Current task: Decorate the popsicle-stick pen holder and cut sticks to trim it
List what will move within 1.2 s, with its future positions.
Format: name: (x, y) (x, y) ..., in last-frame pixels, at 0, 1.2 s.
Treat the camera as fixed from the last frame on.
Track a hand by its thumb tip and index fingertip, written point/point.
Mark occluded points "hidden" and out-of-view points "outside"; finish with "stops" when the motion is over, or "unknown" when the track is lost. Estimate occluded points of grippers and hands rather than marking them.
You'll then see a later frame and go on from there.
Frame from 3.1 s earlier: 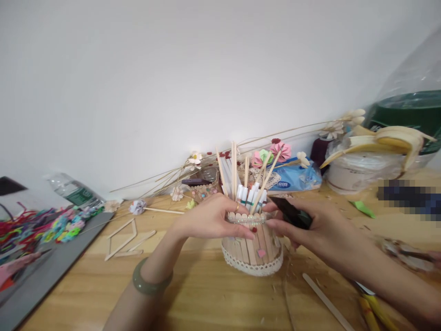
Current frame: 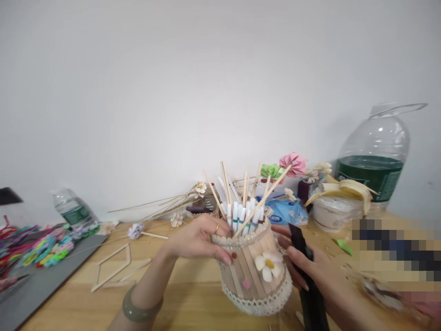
popsicle-stick pen holder: (254, 270) (258, 248)
black utility knife: (308, 280) (298, 282)
left hand: (234, 267)/(223, 262) (245, 252)/(263, 230)
right hand: (284, 240)/(269, 227) (269, 248)/(275, 232)

